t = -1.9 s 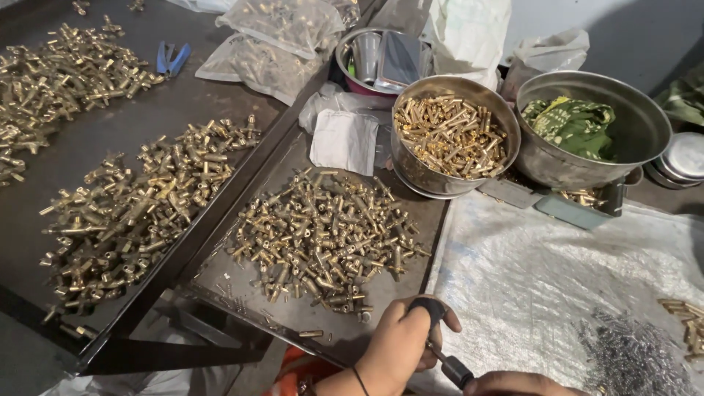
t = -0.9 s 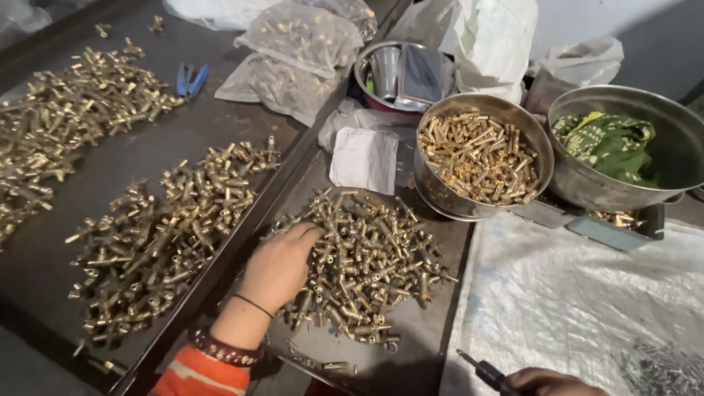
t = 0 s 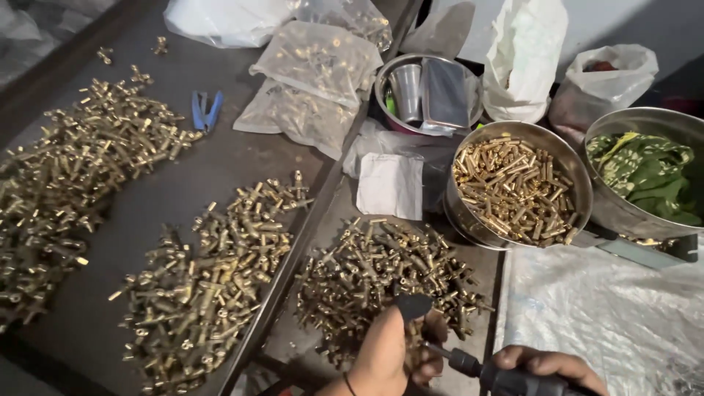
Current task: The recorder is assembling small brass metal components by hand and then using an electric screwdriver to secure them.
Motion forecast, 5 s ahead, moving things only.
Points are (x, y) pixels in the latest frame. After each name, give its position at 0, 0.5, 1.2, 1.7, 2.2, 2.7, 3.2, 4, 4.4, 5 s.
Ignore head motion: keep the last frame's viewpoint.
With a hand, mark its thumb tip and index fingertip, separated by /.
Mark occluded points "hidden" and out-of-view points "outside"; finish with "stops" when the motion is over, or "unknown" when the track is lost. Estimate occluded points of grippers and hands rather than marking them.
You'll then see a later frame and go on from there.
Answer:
black electric screwdriver: (523, 383) outside outside outside (472, 394) (478, 386) outside outside outside (421, 379)
brass valve fitting: (416, 339) (410, 363) (408, 375) (420, 371) hidden hidden hidden hidden hidden hidden
brass valve fitting: hidden hidden hidden hidden hidden (365, 279) (393, 336) (371, 355) (380, 353) hidden
left hand: (417, 297)/(435, 332) (411, 311)/(426, 342) (398, 330)/(422, 336) (404, 362)/(435, 357) (356, 271)/(347, 242) (378, 285)/(381, 267) (387, 307)/(399, 324) (367, 311)/(393, 331) (374, 326)/(397, 329) (362, 269)/(374, 246)
right hand: (578, 393)/(541, 370) outside/(545, 389) outside/(516, 360) outside/(514, 360) outside/(481, 384) (535, 386)/(494, 371) outside/(501, 365) outside/(491, 357) outside/(484, 360) outside/(462, 385)

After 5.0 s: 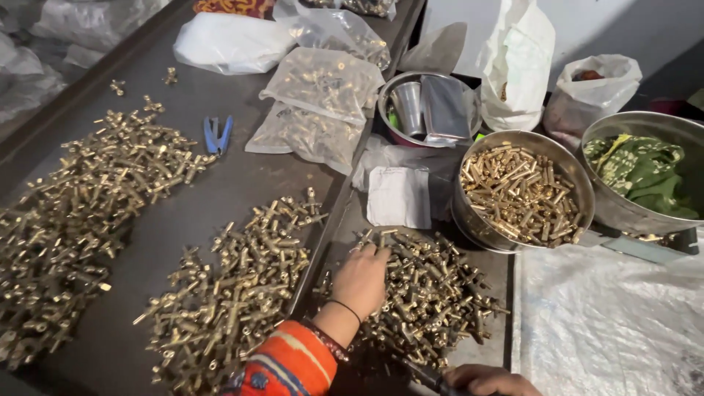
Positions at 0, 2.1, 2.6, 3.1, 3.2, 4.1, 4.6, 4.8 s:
black electric screwdriver: (440, 383) hidden hidden outside outside outside outside outside
brass valve fitting: hidden hidden hidden hidden (374, 316) (413, 377) (412, 385) hidden
left hand: (373, 277)/(384, 252) (426, 346)/(446, 381) (334, 308)/(331, 330) (371, 319)/(382, 288) (378, 334)/(387, 302) (414, 343)/(434, 370) (424, 350)/(443, 376) (364, 327)/(368, 339)

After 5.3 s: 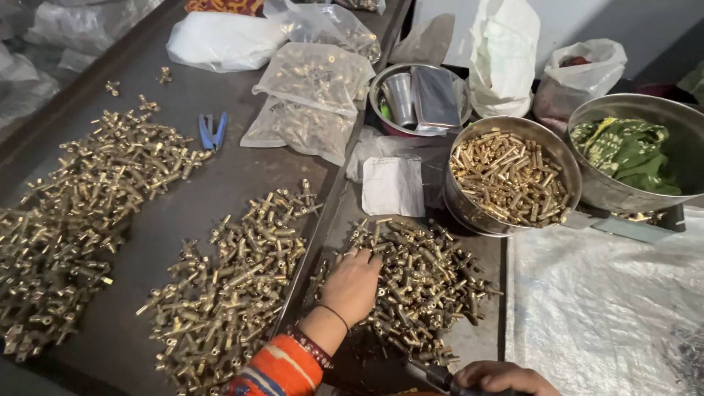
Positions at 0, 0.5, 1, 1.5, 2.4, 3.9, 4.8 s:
black electric screwdriver: (453, 383) (514, 384) outside outside (472, 393) (511, 349) (510, 378)
brass valve fitting: hidden (393, 337) (405, 355) (410, 369) hidden hidden hidden
left hand: (368, 283)/(376, 261) (392, 308)/(401, 318) (400, 313)/(425, 348) (402, 340)/(428, 340) (364, 302)/(362, 301) (387, 275)/(406, 299) (393, 334)/(412, 340)
right hand: (516, 395)/(487, 388) (548, 387)/(503, 360) outside/(513, 374) (542, 390)/(511, 371) outside/(484, 387) (524, 346)/(497, 328) (518, 375)/(491, 354)

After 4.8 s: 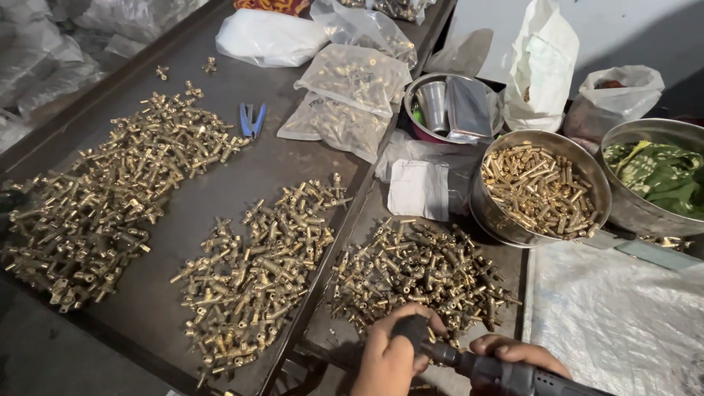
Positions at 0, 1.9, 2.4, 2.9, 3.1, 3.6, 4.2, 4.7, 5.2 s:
black electric screwdriver: (526, 379) hidden (450, 375) (483, 392) outside outside hidden hidden hidden
small brass sleeve: hidden hidden hidden (619, 382) (619, 382) (619, 382) hidden hidden (540, 347)
left hand: (415, 323)/(433, 330) (419, 330)/(435, 351) (325, 280)/(324, 283) (403, 294)/(405, 264) (396, 297)/(402, 270) (393, 313)/(403, 290) (442, 378)/(469, 353) (455, 376)/(462, 353) (472, 374)/(493, 345)

